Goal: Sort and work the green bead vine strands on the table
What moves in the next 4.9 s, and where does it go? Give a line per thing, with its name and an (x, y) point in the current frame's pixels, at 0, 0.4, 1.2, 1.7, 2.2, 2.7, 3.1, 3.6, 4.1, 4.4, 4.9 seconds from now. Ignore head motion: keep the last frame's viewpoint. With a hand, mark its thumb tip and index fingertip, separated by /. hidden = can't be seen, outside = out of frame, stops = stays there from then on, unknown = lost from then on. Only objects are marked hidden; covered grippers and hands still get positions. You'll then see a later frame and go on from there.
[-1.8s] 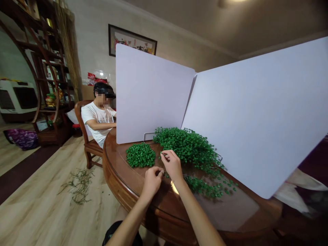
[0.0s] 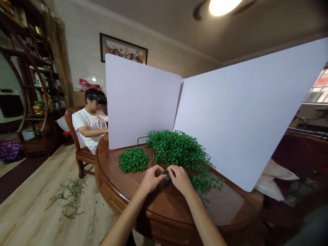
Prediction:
green bead vine strand: (197, 185) (191, 182) (190, 183) (192, 184) (193, 185) (192, 185) (191, 184) (179, 185) (193, 187) stops
left hand: (165, 176)/(164, 172) (162, 174)/(161, 168) (163, 167)/(161, 170) (163, 169)/(163, 170) (163, 171)/(162, 173) (163, 170)/(162, 171) (168, 171)/(168, 166) (170, 169)/(170, 171) (168, 174)/(168, 174) (165, 173)/(166, 176) (166, 176)/(167, 179)
right hand: (169, 169)/(166, 172) (165, 170)/(159, 165) (165, 171)/(163, 167) (166, 170)/(163, 171) (166, 171)/(164, 173) (165, 170)/(163, 171) (169, 168)/(165, 166) (171, 164)/(167, 159) (168, 171)/(166, 172) (169, 174)/(166, 174) (169, 176)/(166, 175)

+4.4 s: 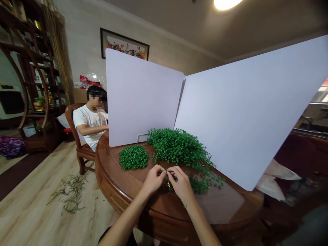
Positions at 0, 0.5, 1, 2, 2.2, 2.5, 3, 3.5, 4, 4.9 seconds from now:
green bead vine strand: (194, 184) (193, 184) (175, 183) (172, 180) (170, 176) (173, 176) (176, 176) (173, 174) stops
left hand: (166, 172)/(166, 174) (167, 175)/(167, 177) (172, 181)/(172, 182) (160, 169)/(160, 173) (160, 170)/(158, 172) (165, 177)/(163, 171) (169, 175)/(167, 169) (171, 175)/(171, 183) (169, 179)/(170, 182) (170, 182)/(172, 185)
right hand: (169, 173)/(167, 172) (169, 174)/(166, 174) (167, 160)/(166, 160) (171, 178)/(164, 176) (171, 176)/(166, 175) (179, 170)/(176, 170) (171, 179)/(168, 178) (172, 179)/(167, 178) (173, 183)/(169, 180) (180, 169)/(178, 166)

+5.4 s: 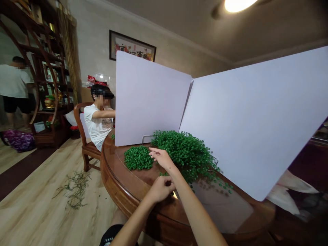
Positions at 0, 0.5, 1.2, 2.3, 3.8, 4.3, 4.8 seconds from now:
left hand: (179, 186)/(179, 189) (175, 177)/(173, 181) (173, 181)/(173, 180) (174, 183)/(175, 182) (177, 183)/(175, 185) (175, 181)/(175, 186) (172, 179)/(174, 185)
right hand: (152, 153)/(149, 149) (175, 176)/(174, 179) (174, 181)/(174, 183) (150, 152)/(148, 150) (177, 182)/(178, 183) (174, 185)/(176, 186) (175, 185)/(176, 188)

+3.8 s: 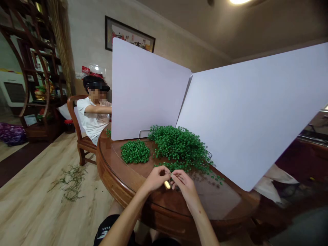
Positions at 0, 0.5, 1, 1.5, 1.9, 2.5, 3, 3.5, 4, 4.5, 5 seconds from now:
green bead vine strand: (170, 168) (170, 168) (169, 168) (170, 170) (163, 166) (163, 165) (165, 166) stops
left hand: (172, 175)/(171, 177) (170, 174)/(170, 179) (167, 172)/(169, 178) (168, 177)/(170, 182) (165, 170)/(167, 175) (164, 167)/(164, 172) (167, 172)/(166, 174) stops
right hand: (172, 175)/(173, 176) (170, 178)/(171, 178) (170, 178)/(171, 181) (176, 174)/(178, 180) (167, 163)/(167, 167) (168, 162)/(165, 164) (169, 174)/(167, 175) stops

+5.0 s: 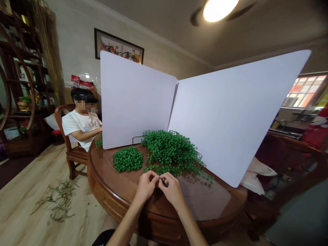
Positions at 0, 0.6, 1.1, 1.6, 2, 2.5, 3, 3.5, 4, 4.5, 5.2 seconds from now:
green bead vine strand: (158, 171) (159, 171) (151, 172) (153, 174) (161, 176) (162, 179) (163, 180) (167, 182) (163, 174) (161, 176) (163, 171)
left hand: (158, 176)/(158, 179) (158, 176)/(158, 180) (158, 181)/(161, 182) (159, 180)/(161, 183) (151, 175)/(157, 172) (151, 168)/(152, 166) (150, 168)/(151, 166) (167, 183)/(166, 184) (156, 166)/(155, 170) (154, 163)/(152, 168) (158, 170)/(157, 160)
right hand: (161, 180)/(160, 182) (167, 176)/(166, 179) (155, 163)/(153, 157) (144, 152)/(142, 153) (162, 166)/(160, 171) (165, 167)/(163, 172) (165, 167)/(165, 174) (168, 164)/(168, 174) (159, 176)/(159, 167) (159, 184)/(159, 168) (164, 173)/(162, 167)

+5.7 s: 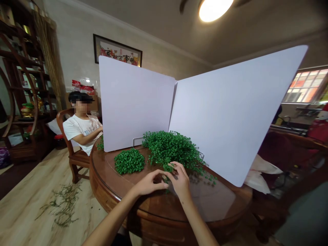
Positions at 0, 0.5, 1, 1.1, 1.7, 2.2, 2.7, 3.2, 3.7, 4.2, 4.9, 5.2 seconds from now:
green bead vine strand: (169, 170) (170, 176) (164, 180) (164, 183) (165, 183) (167, 185) (164, 183) stops
left hand: (167, 186)/(168, 178) (162, 170)/(162, 173) (162, 169)/(162, 170) (164, 174)/(164, 171) (167, 169)/(166, 169) (155, 167)/(161, 174) (169, 178)/(165, 179) (166, 175)/(165, 180) (168, 184)/(166, 179) (166, 176)/(165, 179) (168, 178)/(166, 181) (167, 177)/(164, 178)
right hand: (167, 171)/(169, 167) (167, 179)/(166, 171) (170, 176)/(165, 176) (169, 175)/(167, 174) (168, 175)/(166, 179) (166, 176)/(166, 181) (167, 177)/(167, 177) (168, 176)/(167, 177) (167, 178)/(166, 177) (165, 180)/(165, 181) stops

